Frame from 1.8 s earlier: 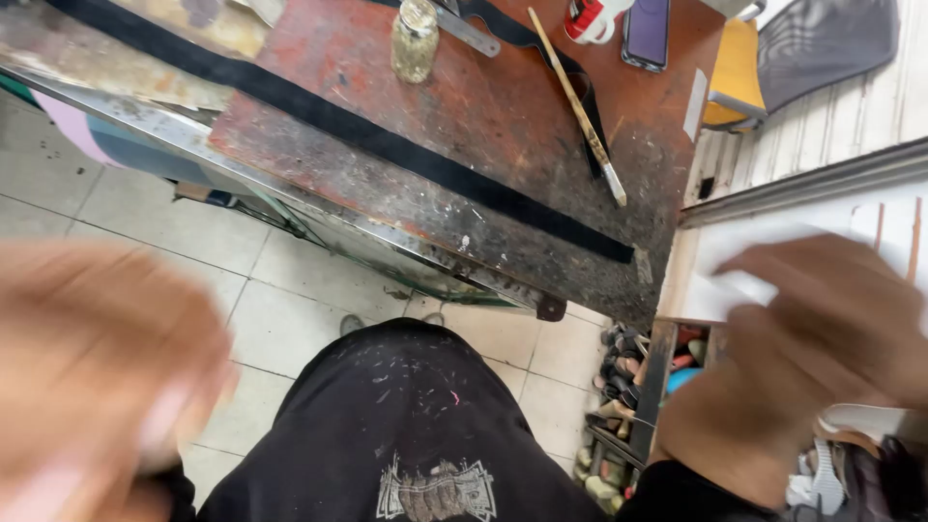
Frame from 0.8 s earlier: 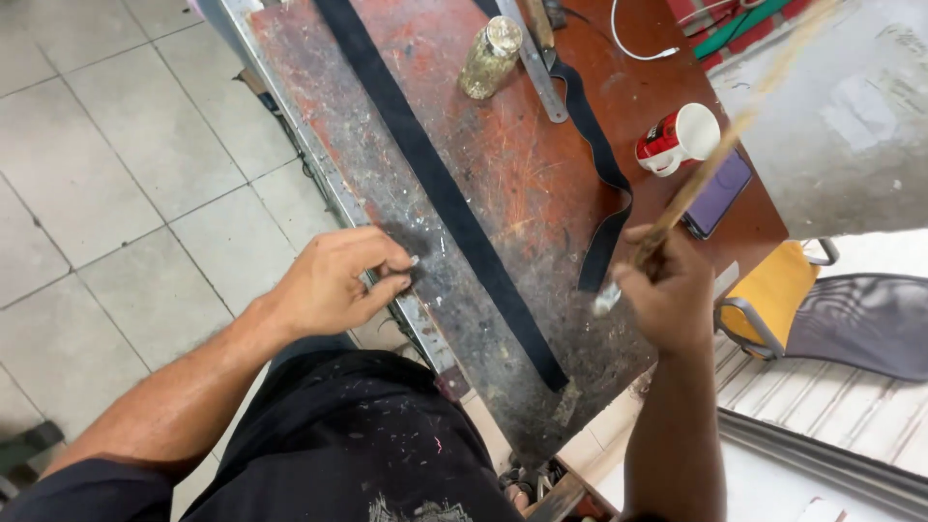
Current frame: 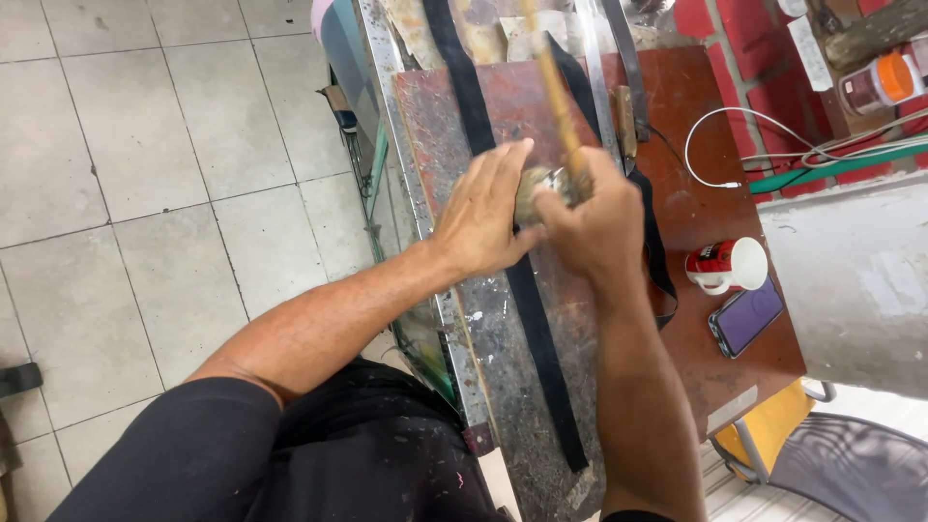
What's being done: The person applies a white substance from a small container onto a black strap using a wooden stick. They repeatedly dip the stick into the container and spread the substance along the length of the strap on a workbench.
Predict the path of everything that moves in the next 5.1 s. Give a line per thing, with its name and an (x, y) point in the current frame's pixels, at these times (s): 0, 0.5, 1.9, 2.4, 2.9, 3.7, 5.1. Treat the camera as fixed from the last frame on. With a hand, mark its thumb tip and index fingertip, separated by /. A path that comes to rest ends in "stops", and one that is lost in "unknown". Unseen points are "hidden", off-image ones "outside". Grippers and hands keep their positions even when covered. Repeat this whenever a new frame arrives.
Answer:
long wooden brush: (557, 94) (494, 110) (676, 124) (789, 162) (855, 441) (597, 331) outside
small glue jar: (536, 194) (506, 252) (434, 243) (551, 156) (552, 133) hidden hidden
round metallic jar lid: (555, 184) (525, 242) (593, 193) (635, 227) stops
long straight black strap: (519, 268) (519, 268) (519, 268) (519, 268) (519, 268) (519, 268) (565, 374)
left hand: (540, 232)/(529, 143) (504, 286)/(515, 238) (422, 264)/(471, 267) (546, 195)/(559, 132) (533, 193)/(536, 124) (520, 318)/(521, 270) (560, 365)/(544, 321)
right hand: (535, 191)/(561, 169) (526, 208)/(533, 235) (580, 212)/(617, 171) (678, 213)/(655, 221) (694, 305)/(704, 304) (596, 413)/(601, 413) (602, 479)/(582, 470)

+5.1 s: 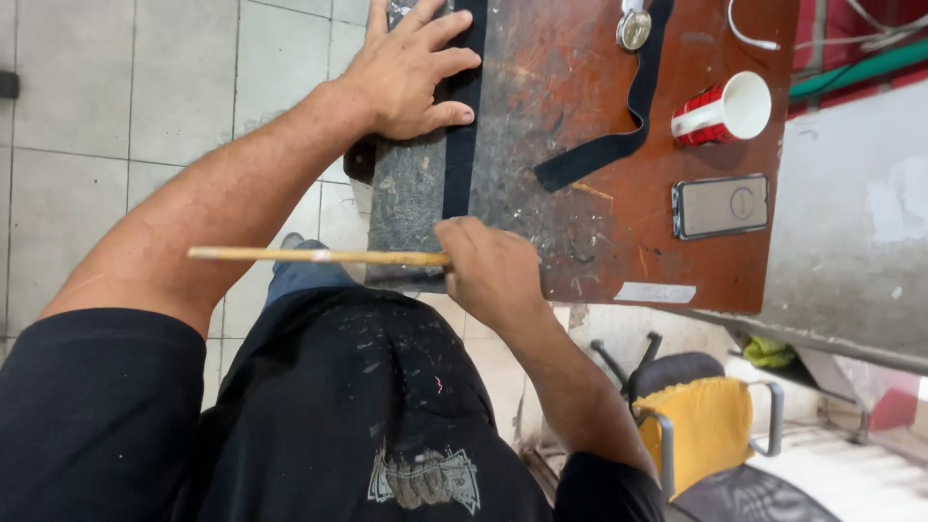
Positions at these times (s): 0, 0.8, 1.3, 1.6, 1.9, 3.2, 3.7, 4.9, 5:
long wooden brush: (336, 257) (578, 129) (677, 376) (646, 319) (719, 271) outside outside (792, 165) (804, 161)
long straight black strap: (464, 90) (447, 108) (421, 118) (391, 113) (427, 48) (533, 40) stops
red and white mug: (722, 112) (722, 112) (722, 112) (722, 112) (722, 112) (736, 86) (789, 6) (792, 21) (792, 21)
smartphone: (719, 206) (719, 206) (719, 206) (719, 206) (719, 206) (719, 206) (719, 206) (761, 179) (774, 179)
left hand: (471, 115)/(475, 61) (468, 178)/(461, 140) (461, 214)/(436, 213) (443, 270)/(424, 253) (445, 191)/(462, 144) unknown
right hand: (466, 265)/(443, 232) (539, 208)/(541, 220) (595, 253)/(572, 256) (549, 218)/(568, 215) (560, 168)/(576, 171) (724, 98)/(776, 47) (758, 30)/outside (726, 219)/(780, 226) (734, 216)/(787, 225)

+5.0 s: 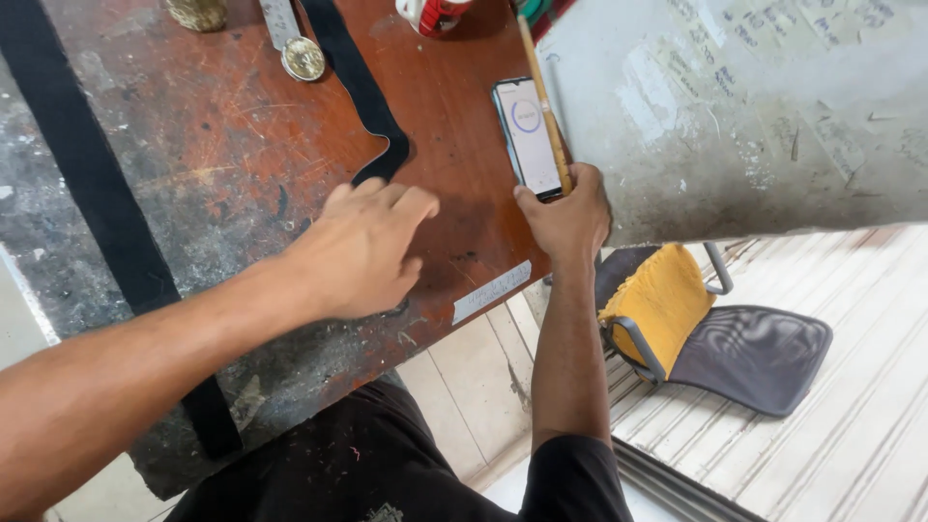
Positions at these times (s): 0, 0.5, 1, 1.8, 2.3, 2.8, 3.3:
long wooden brush: (545, 109) (563, 99) (710, 334) (289, 480) (480, 24) outside outside
small glue jar: (197, 12) (197, 12) (197, 12) (197, 12) (197, 12) outside outside
long straight black strap: (102, 196) (102, 196) (102, 196) (138, 223) (75, 105) stops
left hand: (411, 265)/(419, 221) (225, 362)/(215, 300) (69, 354)/(31, 323) (111, 168)/(90, 118) (136, 122)/(47, 23) (218, 8)/outside (220, 4)/outside
right hand: (515, 191)/(568, 173) (535, 175)/(579, 176) (622, 281)/(560, 263) (182, 456)/(158, 423) (262, 6)/outside outside outside

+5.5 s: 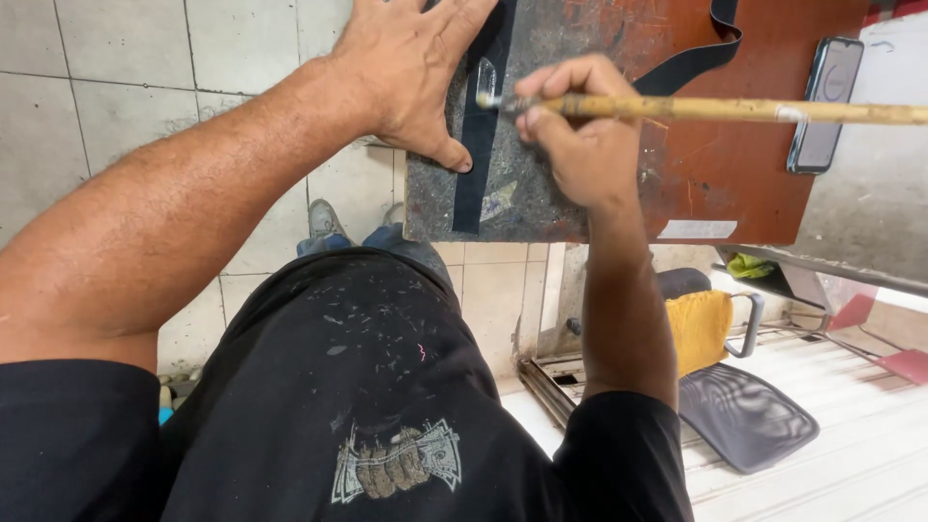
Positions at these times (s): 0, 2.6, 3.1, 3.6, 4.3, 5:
long wooden brush: (725, 110) (704, 241) (660, 366) (722, 137) (731, 60) (743, 78)
left hand: (468, 172)/outside (462, 142)/(448, 53) (462, 144)/(456, 47) unknown
right hand: (535, 104)/(546, 99) (522, 174)/(520, 183) (493, 243)/(490, 260) (534, 119)/(547, 122) (514, 77)/(520, 84) (530, 74)/(531, 83)

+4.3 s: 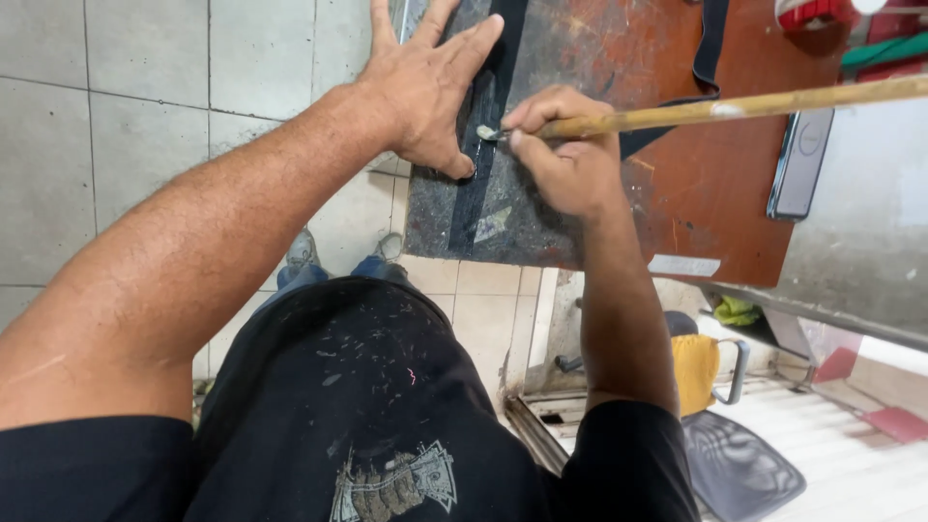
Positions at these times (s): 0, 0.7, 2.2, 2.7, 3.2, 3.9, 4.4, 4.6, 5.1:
long wooden brush: (710, 112) (721, 128) (687, 250) (661, 335) (723, 259) (726, 51) outside outside outside
left hand: (472, 172)/(497, 15) (473, 174)/(498, 16) (476, 166)/(480, 72) (474, 174)/(472, 80) unknown
right hand: (519, 115)/(524, 121) (534, 113)/(534, 121) (497, 230)/(501, 246) (492, 283)/(490, 297) (523, 231)/(523, 240) (525, 48)/(537, 62) outside outside outside

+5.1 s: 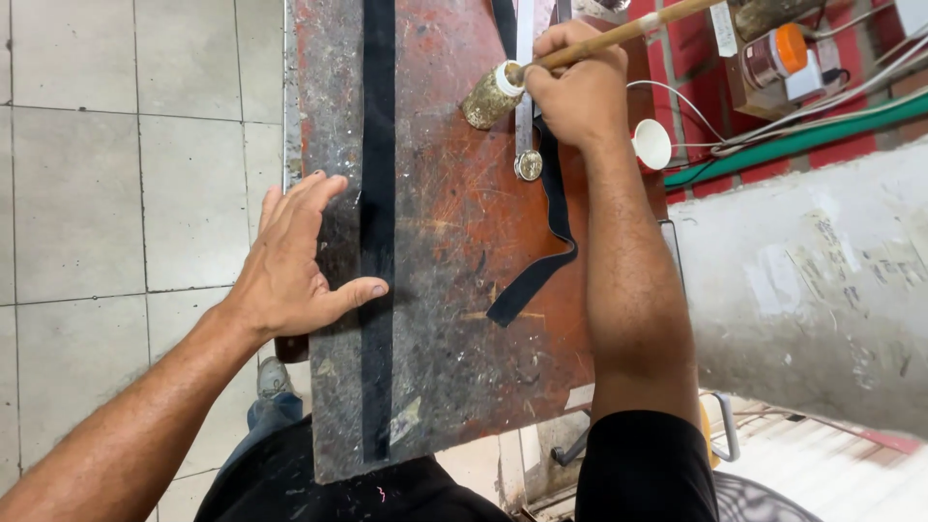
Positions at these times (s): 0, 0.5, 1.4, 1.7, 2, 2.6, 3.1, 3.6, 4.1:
long wooden brush: (638, 28) (721, 37) (545, 182) (539, 178) (531, 190) (550, 232) (548, 204) (554, 262) (543, 246)
left hand: (380, 291)/(340, 185) (354, 269)/(324, 188) (373, 288)/(370, 141) (375, 290)/(367, 143) (373, 289)/(365, 145) (371, 289)/(364, 149) (372, 293)/(361, 150) (372, 292)/(360, 150) (365, 310)/(367, 160)
right hand: (534, 70)/(535, 65) (602, 53)/(619, 43) (408, 213)/(419, 205) (406, 229)/(412, 227) (388, 244)/(392, 244) (394, 244)/(399, 260) (400, 234)/(402, 239) (384, 269)/(389, 274) (385, 267)/(388, 274)

